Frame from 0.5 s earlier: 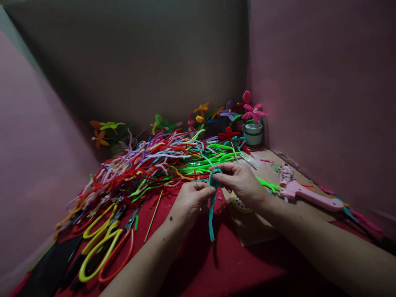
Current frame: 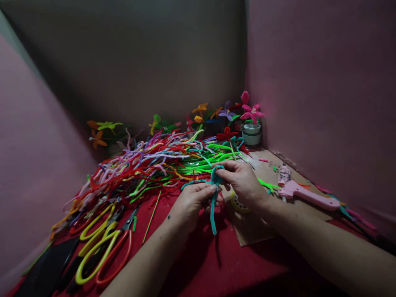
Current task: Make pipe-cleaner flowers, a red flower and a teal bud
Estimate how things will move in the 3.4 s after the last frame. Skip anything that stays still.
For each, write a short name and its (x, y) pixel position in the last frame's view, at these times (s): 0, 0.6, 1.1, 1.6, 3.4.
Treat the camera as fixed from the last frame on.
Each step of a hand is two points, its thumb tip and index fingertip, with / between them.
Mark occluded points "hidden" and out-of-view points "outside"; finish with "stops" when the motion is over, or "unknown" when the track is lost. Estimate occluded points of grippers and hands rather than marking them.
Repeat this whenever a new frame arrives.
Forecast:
teal pipe-cleaner petal: (216, 175) (214, 175) (203, 165) (196, 160) (186, 162)
pink hot glue gun: (297, 191) (297, 191) (297, 191) (289, 186) (225, 168)
left hand: (220, 187)/(222, 193) (215, 185)/(216, 195) (205, 176)/(206, 180) (200, 172)/(201, 175) (188, 170)/(188, 181)
right hand: (216, 170)/(213, 168) (220, 161)/(222, 145) (237, 143)/(241, 147) (298, 182)/(286, 168) (221, 175)/(218, 176)

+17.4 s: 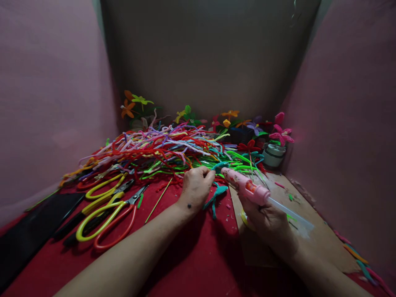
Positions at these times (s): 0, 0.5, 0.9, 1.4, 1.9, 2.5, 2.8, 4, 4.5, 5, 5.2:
teal pipe-cleaner petal: (218, 167) (218, 169) (218, 169) (217, 169) (218, 163) (221, 164) (221, 163) (216, 160) (214, 157) (218, 156) (220, 156)
teal pipe-cleaner petal: (221, 191) (221, 191) (221, 191) (221, 191) (221, 191) (221, 191) (221, 191) (232, 176) (222, 176) (231, 175) (236, 173)
pink hot glue gun: (250, 189) (250, 188) (250, 188) (250, 187) (286, 207) (315, 223) (311, 224) (324, 234) stops
left hand: (213, 171)/(213, 183) (213, 172)/(214, 184) (212, 173)/(215, 183) (211, 173)/(214, 182) (214, 170)/(213, 178) (217, 175)/(217, 179) (219, 174)/(217, 176) (215, 172)/(213, 173) (215, 170)/(215, 170) (220, 169)/(220, 169) (222, 168)/(219, 169)

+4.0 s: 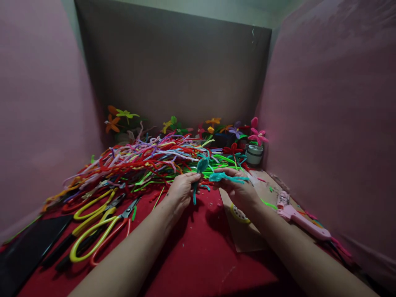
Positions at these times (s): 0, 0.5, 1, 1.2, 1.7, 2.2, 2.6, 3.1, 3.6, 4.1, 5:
teal pipe-cleaner petal: (203, 165) (201, 162) (204, 161) (206, 161) (213, 162) (220, 168) (221, 169) (220, 173) (219, 176) (218, 177) (217, 174)
teal pipe-cleaner petal: (217, 177) (209, 178) (217, 176) (221, 174) (227, 169) (229, 168) (230, 169) (224, 174) stops
left hand: (204, 175)/(202, 176) (203, 174)/(204, 174) (207, 172)/(207, 173) (209, 172)/(207, 172) (213, 175)/(209, 176) (217, 180)/(216, 181) (219, 181)/(217, 184) (220, 185)/(219, 190) (218, 188)/(217, 197) (216, 191)/(212, 200) (222, 188)/(223, 194)
right hand: (219, 177)/(216, 172) (218, 181)/(212, 174) (215, 186)/(216, 176) (219, 182)/(217, 171) (226, 177)/(225, 167) (227, 178)/(227, 169) (227, 178)/(227, 169) (222, 183)/(221, 175) (220, 187)/(214, 185) (218, 196)/(211, 188) (219, 186)/(212, 187)

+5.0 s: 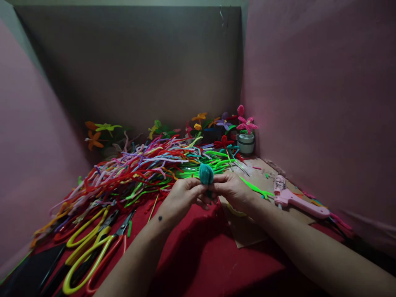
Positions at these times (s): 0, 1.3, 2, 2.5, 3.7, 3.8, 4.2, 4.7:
left hand: (212, 187)/(214, 193) (211, 184)/(206, 190) (207, 184)/(208, 183) (208, 186)/(208, 171) (204, 183)/(202, 177) (205, 184)/(204, 177) stops
right hand: (208, 187)/(202, 188) (209, 185)/(204, 185) (209, 182)/(208, 183) (214, 181)/(208, 181) (214, 184)/(205, 177) (216, 182)/(208, 172) (217, 181)/(211, 177) (214, 182)/(209, 180)

